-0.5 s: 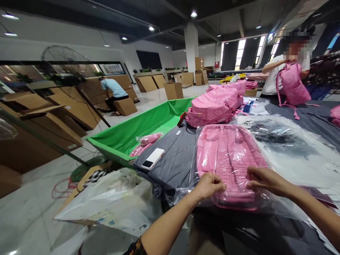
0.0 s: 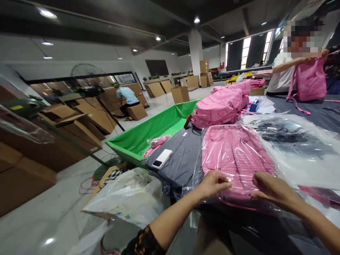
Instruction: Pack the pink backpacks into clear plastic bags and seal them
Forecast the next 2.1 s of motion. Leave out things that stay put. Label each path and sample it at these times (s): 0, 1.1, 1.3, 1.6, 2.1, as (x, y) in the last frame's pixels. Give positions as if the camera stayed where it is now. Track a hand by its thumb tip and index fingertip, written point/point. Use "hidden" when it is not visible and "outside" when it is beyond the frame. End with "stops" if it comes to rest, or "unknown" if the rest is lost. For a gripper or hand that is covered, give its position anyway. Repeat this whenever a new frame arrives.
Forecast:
left hand: (231, 188)/(230, 188) (211, 178)/(209, 177) (212, 180)/(209, 178) (214, 181)/(210, 179) (212, 178)/(211, 181)

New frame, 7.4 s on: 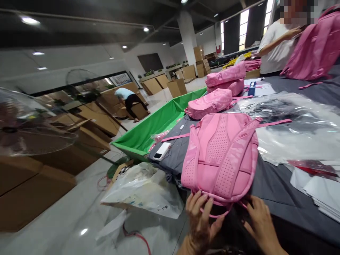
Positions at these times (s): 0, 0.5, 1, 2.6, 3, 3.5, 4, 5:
pink backpack with padded straps: (222, 156) (217, 147) (217, 148) (213, 149) (210, 150) stops
white tissue paper sheet: hidden outside outside hidden (242, 194) (238, 194) (243, 199) (236, 197)
left hand: (215, 209)/(209, 196) (228, 187)/(223, 167) (238, 201)/(242, 187) (233, 209)/(237, 215) (258, 221)/(253, 217) (226, 198)/(224, 188) (226, 197)/(224, 191) (227, 194)/(230, 193)
right hand: (245, 213)/(238, 203) outside outside unknown

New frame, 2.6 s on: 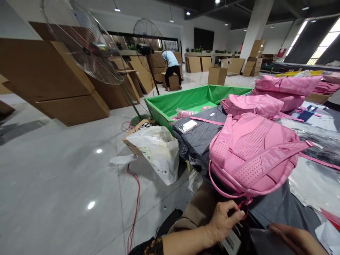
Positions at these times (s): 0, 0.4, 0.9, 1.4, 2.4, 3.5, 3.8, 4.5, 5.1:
white tissue paper sheet: hidden (260, 209) (254, 206) (257, 214) (255, 208) (289, 241) (289, 239) (251, 211) (260, 212)
left hand: (246, 215)/(242, 222) (258, 242)/(252, 234) (244, 202)/(239, 192) (239, 201)/(235, 194) (246, 200)/(247, 200) (247, 201)/(244, 205) (253, 202)/(254, 208) (248, 200)/(250, 198) (258, 208)/(257, 201)

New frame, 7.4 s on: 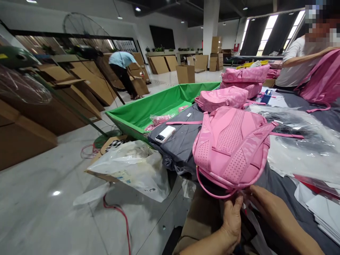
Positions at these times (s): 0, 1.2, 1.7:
left hand: (242, 193)/(242, 188) (243, 196)/(238, 187) (195, 156)/(192, 159)
right hand: (250, 196)/(243, 191) (240, 195)/(238, 205) unknown

